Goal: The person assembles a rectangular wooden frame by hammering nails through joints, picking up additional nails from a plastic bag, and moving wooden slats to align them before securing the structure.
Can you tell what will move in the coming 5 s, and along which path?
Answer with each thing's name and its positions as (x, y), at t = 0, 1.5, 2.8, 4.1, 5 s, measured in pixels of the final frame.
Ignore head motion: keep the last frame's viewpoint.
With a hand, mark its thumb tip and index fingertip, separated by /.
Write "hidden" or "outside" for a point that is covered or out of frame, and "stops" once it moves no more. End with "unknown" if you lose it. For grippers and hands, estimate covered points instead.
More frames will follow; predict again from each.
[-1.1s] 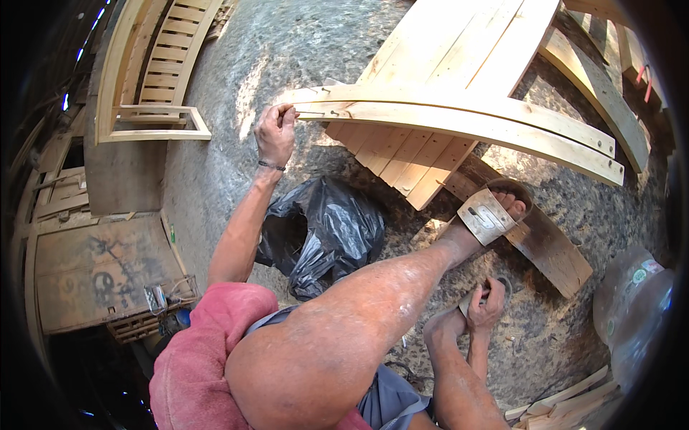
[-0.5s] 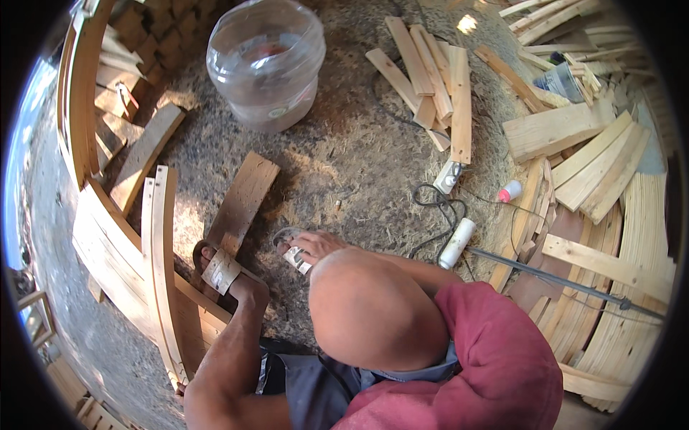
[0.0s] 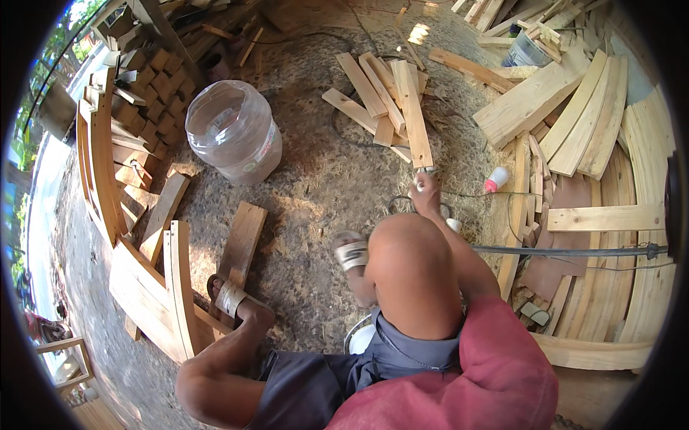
tapered wooden plank: (412, 114) (389, 116) (297, 194) (287, 213) (285, 234)
left hand: (179, 367)/(176, 366) (384, 321)/(379, 293) (260, 183)/(270, 175) (258, 207)/(272, 199) (201, 269)/(221, 248)
right hand: (412, 186)/(419, 177) (406, 170)/(413, 154) (372, 236)/(374, 210) (370, 245)/(368, 234) (360, 243)/(361, 230)

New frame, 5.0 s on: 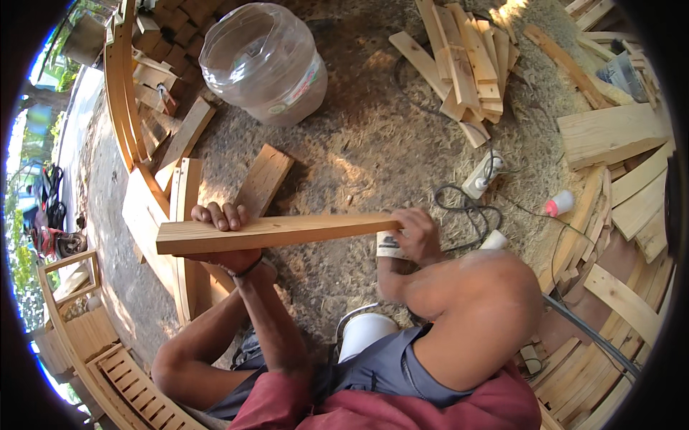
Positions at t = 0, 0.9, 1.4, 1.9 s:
tapered wooden plank: (282, 231) (331, 212) (328, 198) (314, 223)
tapered wooden plank with knots: (455, 57) (460, 52) (487, 62) (375, 143)
left hand: (181, 245)/(209, 220) (322, 256)/(301, 207) (328, 222)/(308, 183) (278, 254)/(271, 205)
right hand: (388, 231)/(393, 218) (462, 99)/(472, 91) (478, 152)/(480, 141) (467, 157)/(471, 145)

